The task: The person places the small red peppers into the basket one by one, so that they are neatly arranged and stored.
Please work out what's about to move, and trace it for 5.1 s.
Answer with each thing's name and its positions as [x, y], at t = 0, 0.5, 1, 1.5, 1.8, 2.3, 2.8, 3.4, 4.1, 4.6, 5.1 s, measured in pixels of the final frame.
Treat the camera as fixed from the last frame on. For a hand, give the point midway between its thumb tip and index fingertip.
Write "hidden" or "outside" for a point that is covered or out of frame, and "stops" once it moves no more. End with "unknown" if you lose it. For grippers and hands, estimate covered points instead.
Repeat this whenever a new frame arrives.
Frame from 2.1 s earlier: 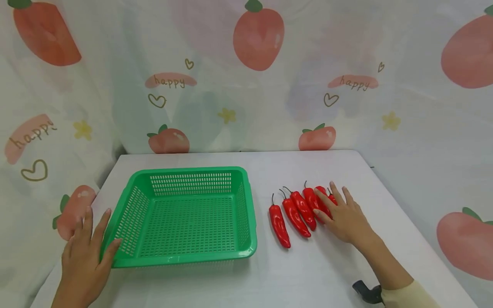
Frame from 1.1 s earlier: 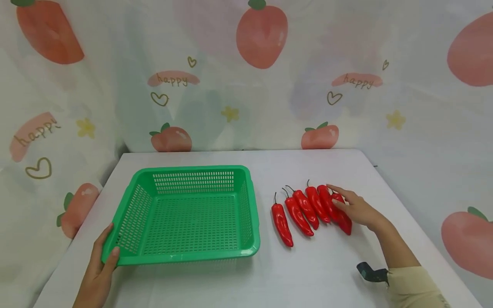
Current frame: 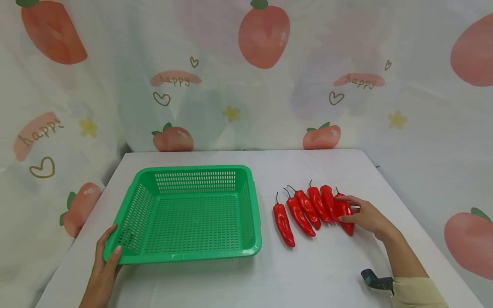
red pepper: [344, 214] [347, 210] [337, 197] [320, 190] [310, 185] [291, 183] [262, 184] [226, 177] [185, 186] [169, 191] [160, 198]
right hand: [346, 208] [352, 204] [343, 190] [327, 184] [316, 177] [296, 176] [268, 176] [231, 168] [190, 179] [174, 186] [164, 193]

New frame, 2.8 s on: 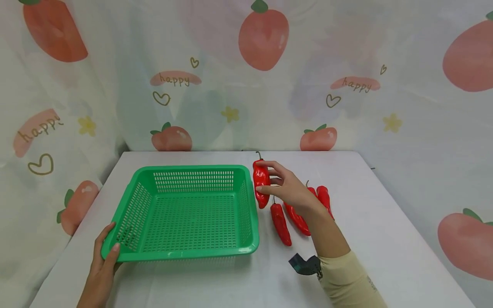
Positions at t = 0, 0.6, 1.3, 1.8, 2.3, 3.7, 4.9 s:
red pepper: [261, 182] [226, 175] [185, 184] [170, 190] [159, 198] [155, 218] [176, 211]
right hand: [266, 175] [230, 167] [189, 178] [172, 185] [162, 192] [165, 208] [190, 182]

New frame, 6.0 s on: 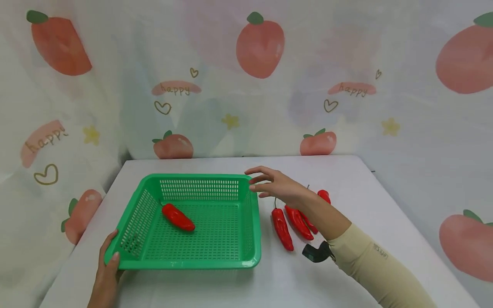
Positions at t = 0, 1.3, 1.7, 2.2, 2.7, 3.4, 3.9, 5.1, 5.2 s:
red pepper: [325, 198] [325, 198] [325, 198] [325, 208] [327, 206] [322, 195] [304, 186] [262, 176] [257, 176]
right hand: [258, 180] [333, 193] [333, 196] [327, 198] [332, 198] [328, 185] [311, 177] [271, 165] [266, 166]

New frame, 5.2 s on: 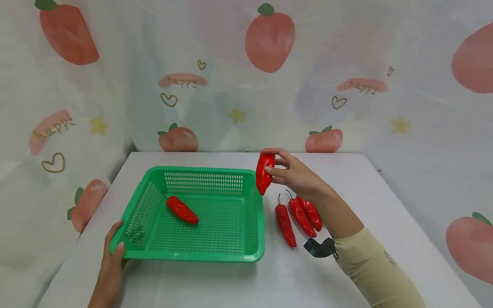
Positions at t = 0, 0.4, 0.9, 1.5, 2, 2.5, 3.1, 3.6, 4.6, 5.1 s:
red pepper: [264, 172] [234, 179] [211, 184] [200, 199] [198, 207] [190, 211] [182, 214] [181, 215] [174, 217] [175, 218]
right hand: [272, 162] [240, 169] [218, 177] [206, 193] [207, 201] [199, 204] [193, 207] [191, 207] [188, 210] [192, 201]

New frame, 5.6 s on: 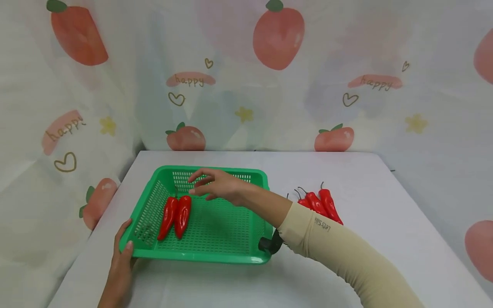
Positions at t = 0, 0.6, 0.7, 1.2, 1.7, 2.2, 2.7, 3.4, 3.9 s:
right hand: [199, 188] [221, 180] [227, 179] [258, 172] [283, 177] [309, 185] [329, 187] [337, 196] [334, 198]

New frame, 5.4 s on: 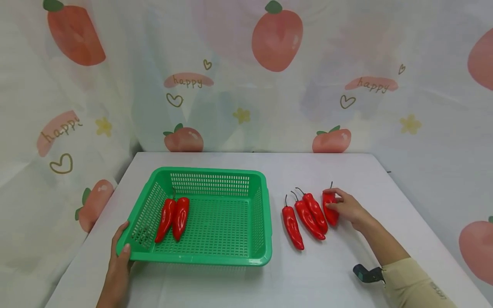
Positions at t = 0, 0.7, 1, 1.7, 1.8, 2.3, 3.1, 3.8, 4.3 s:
red pepper: [330, 208] [331, 197] [324, 194] [307, 190] [304, 190] [280, 187] [247, 187] [206, 186] [199, 190]
right hand: [333, 198] [334, 186] [328, 183] [311, 180] [309, 179] [285, 175] [251, 175] [211, 176] [205, 179]

